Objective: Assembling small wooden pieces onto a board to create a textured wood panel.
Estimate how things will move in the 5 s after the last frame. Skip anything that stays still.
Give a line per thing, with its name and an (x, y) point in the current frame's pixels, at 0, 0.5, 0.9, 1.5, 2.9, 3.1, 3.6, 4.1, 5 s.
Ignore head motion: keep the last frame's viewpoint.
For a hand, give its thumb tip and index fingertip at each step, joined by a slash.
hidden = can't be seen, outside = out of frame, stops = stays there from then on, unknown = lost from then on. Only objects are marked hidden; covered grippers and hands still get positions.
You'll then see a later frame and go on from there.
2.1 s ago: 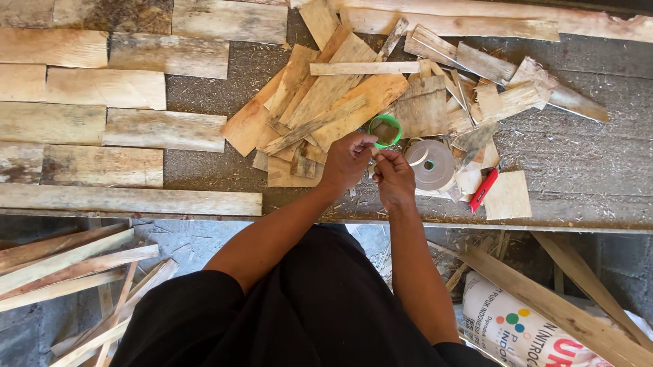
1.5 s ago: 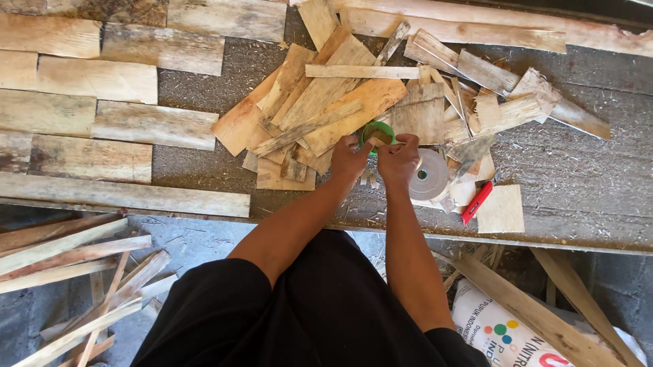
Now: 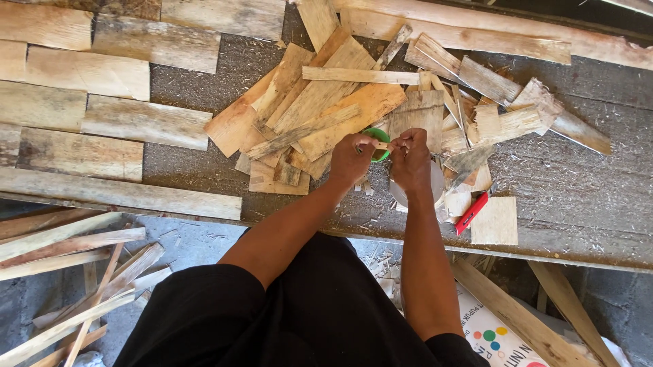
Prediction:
small strip of brown paper tape: (382, 146) (382, 151) (374, 151) (372, 150) (323, 140) (274, 141) (137, 150) (94, 122) (83, 135)
left hand: (374, 140)/(369, 140) (373, 151)/(370, 154) (370, 147)/(367, 148) (368, 148)/(365, 149) (319, 138)/(317, 143) (269, 141)/(267, 147) (129, 158)/(127, 157) (91, 161)/(77, 151) (105, 157)/(86, 145)
right hand: (392, 147)/(404, 136) (393, 146)/(403, 134) (374, 147)/(387, 142) (384, 141)/(388, 140) (329, 137)/(331, 137) (280, 138)/(281, 138) (144, 141)/(149, 142) (91, 110)/(95, 111) (87, 124)/(96, 125)

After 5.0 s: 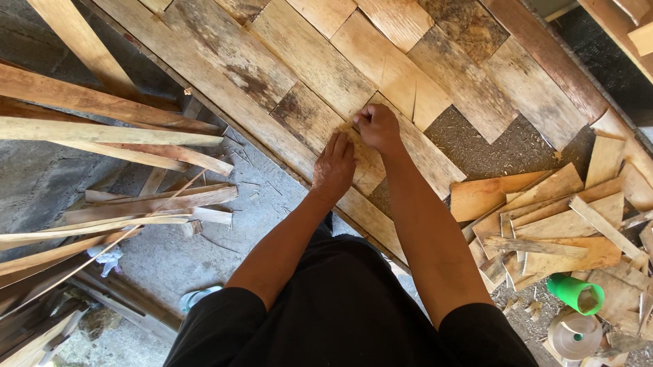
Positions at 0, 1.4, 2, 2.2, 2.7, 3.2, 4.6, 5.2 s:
left hand: (356, 162)/(350, 141) (353, 159)/(347, 144) (352, 159)/(346, 143) (352, 160)/(345, 144) (352, 158)/(346, 142) (350, 157)/(344, 139) (353, 160)/(343, 130) (353, 159)/(342, 129)
right hand: (355, 118)/(359, 122) (347, 116)/(362, 117) (346, 117)/(361, 119) (350, 114)/(364, 117) (345, 115)/(365, 114) (343, 113)/(363, 113) (346, 113)/(363, 115) (337, 115)/(362, 113)

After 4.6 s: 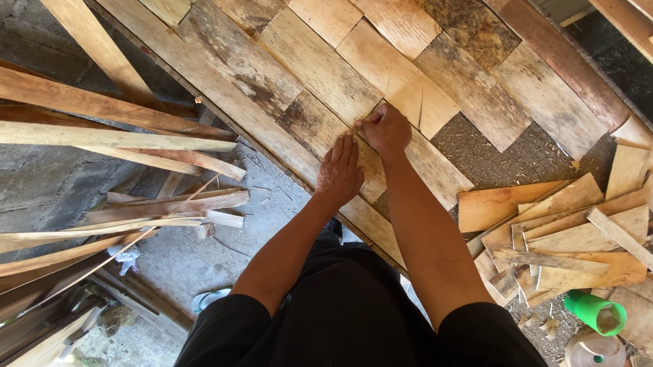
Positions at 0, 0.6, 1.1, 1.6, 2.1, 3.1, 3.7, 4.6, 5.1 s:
small scrap of brown paper tape: hidden hidden hidden hidden hidden (496, 328) (500, 333) (503, 350) (539, 359)
left hand: (362, 170)/(353, 140) (362, 169)/(351, 139) (360, 171)/(352, 140) (361, 170)/(354, 139) (361, 173)/(364, 138) (399, 246)/(402, 233) (424, 264)/(430, 247) (487, 317)/(484, 304) (496, 311)/(492, 298)
right hand: (355, 123)/(373, 125) (347, 125)/(372, 123) (355, 121)/(371, 121) (375, 111)/(376, 115) (396, 124)/(393, 127) (503, 348)/(508, 343) (487, 329)/(495, 332) (490, 342)/(502, 339) (515, 339)/(519, 339)

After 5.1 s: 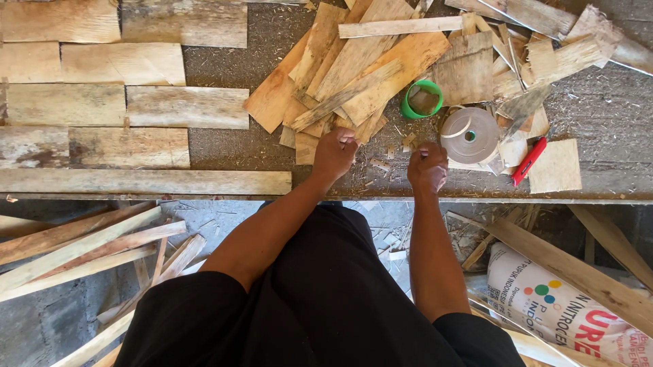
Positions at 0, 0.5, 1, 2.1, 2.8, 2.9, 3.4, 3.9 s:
small strip of brown paper tape: (410, 142) (414, 139) (416, 135) (421, 102) (436, 102) stops
left hand: (358, 142)/(354, 136) (397, 138)/(397, 137) (408, 130)/(410, 123) (423, 102)/(402, 102) (418, 94)/(404, 101) (423, 92)/(410, 90) (427, 103)/(419, 89) (420, 104)/(421, 96)
right hand: (418, 151)/(421, 148) (421, 144)/(421, 143) (423, 132)/(423, 125) (430, 102)/(449, 97) (449, 103)/(466, 95) (448, 101)/(465, 91) (449, 101)/(458, 88) (447, 100)/(454, 82)

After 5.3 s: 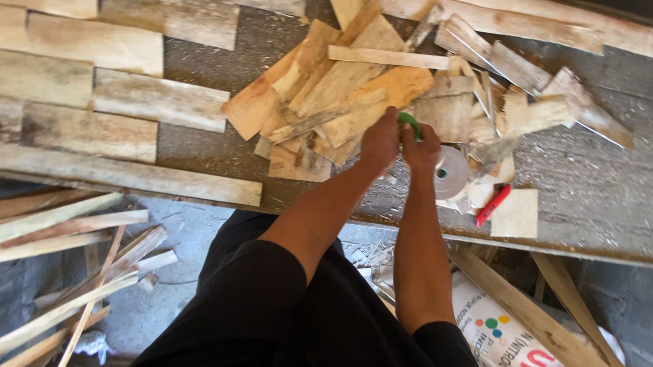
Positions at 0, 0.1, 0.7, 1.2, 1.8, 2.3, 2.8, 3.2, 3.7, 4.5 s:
small strip of brown paper tape: hidden hidden (396, 132) (301, 118) (163, 103) (104, 71) (92, 65) (92, 67) (91, 66) (85, 64)
left hand: (402, 126)/(395, 120) (404, 133)/(396, 118) (383, 133)/(379, 117) (289, 124)/(280, 102) (147, 103)/(129, 87) (84, 94)/(61, 79) (101, 93)/(73, 70) (100, 89)/(80, 74) (96, 88)/(71, 63) (97, 89)/(72, 66)
right hand: (406, 127)/(413, 128) (405, 129)/(414, 128) (407, 125)/(415, 120) (303, 117)/(306, 118) (161, 92)/(165, 93) (90, 58)/(95, 59) (79, 53)/(85, 52) (83, 54)/(92, 55) (84, 58)/(94, 57) (73, 57)/(80, 47)

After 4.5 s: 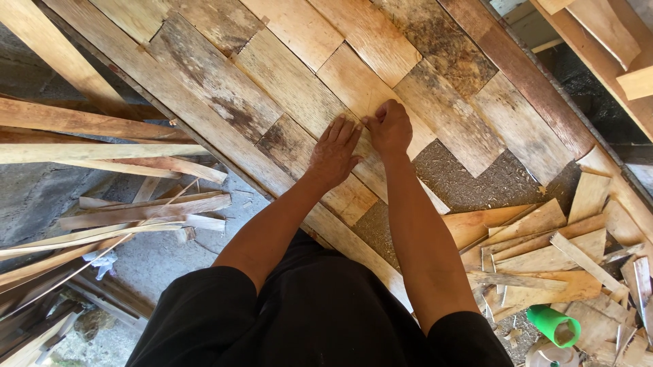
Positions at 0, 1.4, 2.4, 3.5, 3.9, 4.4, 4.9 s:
left hand: (362, 159)/(357, 125) (362, 163)/(352, 110) (363, 162)/(356, 111) (361, 166)/(356, 113) (361, 167)/(369, 135) (362, 160)/(369, 130) (405, 227)/(420, 195)
right hand: (363, 118)/(378, 118) (360, 130)/(378, 118) (362, 126)/(382, 118) (362, 136)/(382, 120) (397, 159)/(406, 147) (451, 309)/(461, 306) outside

